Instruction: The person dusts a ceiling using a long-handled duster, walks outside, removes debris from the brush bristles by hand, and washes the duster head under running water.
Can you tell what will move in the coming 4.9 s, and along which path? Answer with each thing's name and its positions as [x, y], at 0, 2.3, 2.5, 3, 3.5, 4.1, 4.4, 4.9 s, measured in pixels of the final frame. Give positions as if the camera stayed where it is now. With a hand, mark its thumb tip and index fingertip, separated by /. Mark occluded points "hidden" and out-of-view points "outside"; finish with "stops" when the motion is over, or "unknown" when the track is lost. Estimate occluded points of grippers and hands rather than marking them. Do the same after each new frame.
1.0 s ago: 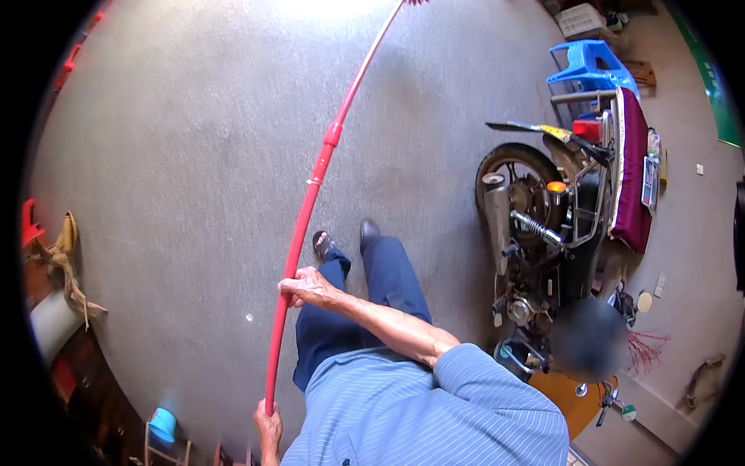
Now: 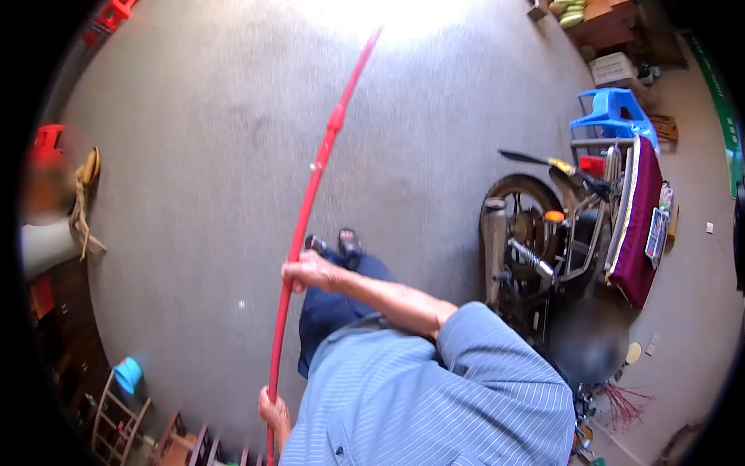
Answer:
red long-handled duster with round bristle head: [322, 156] [108, 437] hidden hidden hidden hidden outside hidden
left hand: [273, 393]/[269, 391] [212, 431]/[218, 427] [200, 436]/[201, 434] [159, 457]/[163, 456] [153, 460]/[155, 458] [145, 463]/[147, 462] [138, 459]/[140, 458] [133, 461]/[135, 460]
right hand: [287, 276]/[288, 284] [160, 465]/[161, 460] outside [150, 461]/[150, 457] [145, 454]/[148, 451] [139, 450]/[141, 447] [133, 452]/[135, 450] outside

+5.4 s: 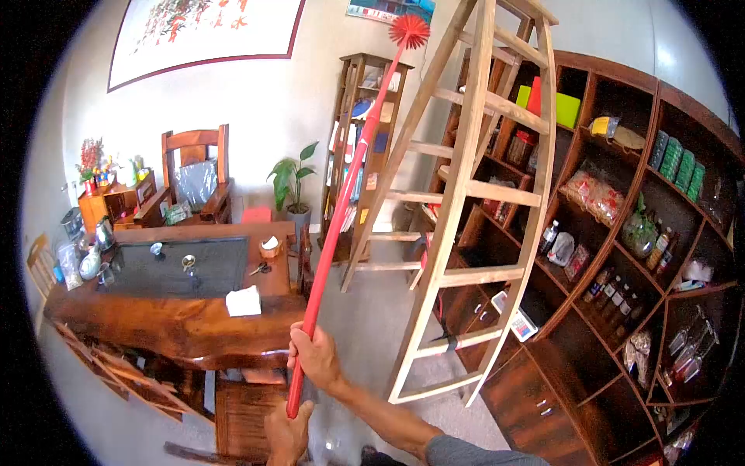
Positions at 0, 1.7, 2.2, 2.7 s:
red long-handled duster with round bristle head: [348, 186] hidden hidden [392, 108]

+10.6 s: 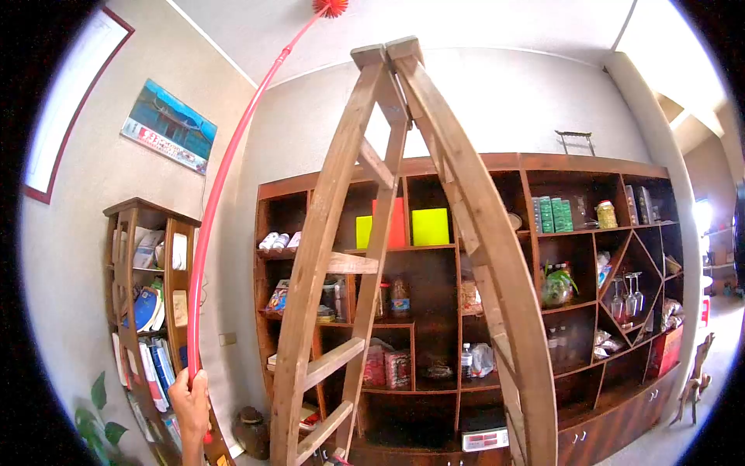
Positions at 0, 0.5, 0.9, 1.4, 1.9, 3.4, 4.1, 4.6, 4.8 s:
red long-handled duster with round bristle head: hidden [289, 167] [398, 135] [557, 197] [671, 253] hidden hidden hidden hidden

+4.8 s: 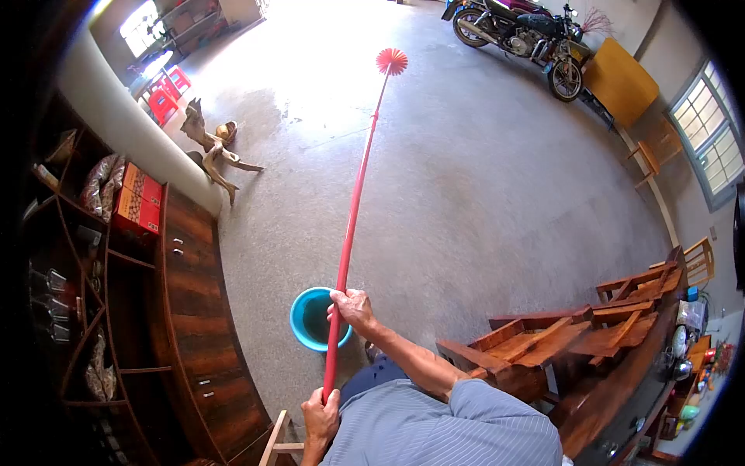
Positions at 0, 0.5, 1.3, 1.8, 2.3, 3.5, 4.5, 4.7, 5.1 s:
red long-handled duster with round bristle head: [361, 181] [363, 103] [346, 41] [348, 22] [346, 17] outside outside outside outside
left hand: [336, 391]/[331, 394] [334, 283]/[329, 286] [327, 148]/[324, 149] [317, 100]/[312, 100] [323, 70]/[318, 73] [325, 3]/[323, 6] outside outside outside
right hand: [334, 291]/[333, 302] [342, 173]/[340, 182] [339, 77]/[337, 85] [340, 40]/[340, 45] [338, 31]/[338, 36] outside outside outside outside

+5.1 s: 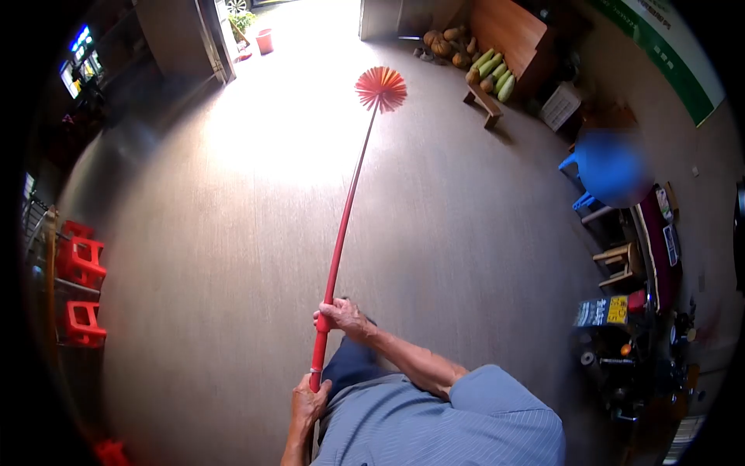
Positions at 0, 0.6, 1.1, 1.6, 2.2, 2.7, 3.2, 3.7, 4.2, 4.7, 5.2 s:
red long-handled duster with round bristle head: [327, 301] [301, 158] [311, 80] [305, 67] [306, 48] [305, 36] [300, 27] [299, 22] stops
left hand: [327, 382]/[317, 381] [289, 239]/[280, 247] [285, 147]/[282, 161] [282, 133]/[277, 138] [281, 102]/[275, 108] [288, 67]/[283, 74] [277, 53]/[273, 57] [279, 41]/[274, 45] [285, 40]/[278, 41] [279, 34]/[275, 38] [282, 34]/[276, 37]
right hand: [321, 305]/[319, 309] [303, 137]/[301, 145] [303, 84]/[302, 92] [295, 66]/[295, 71] [304, 28]/[303, 32] [303, 19]/[302, 22] [297, 11]/[296, 14] [298, 6]/[296, 7] stops

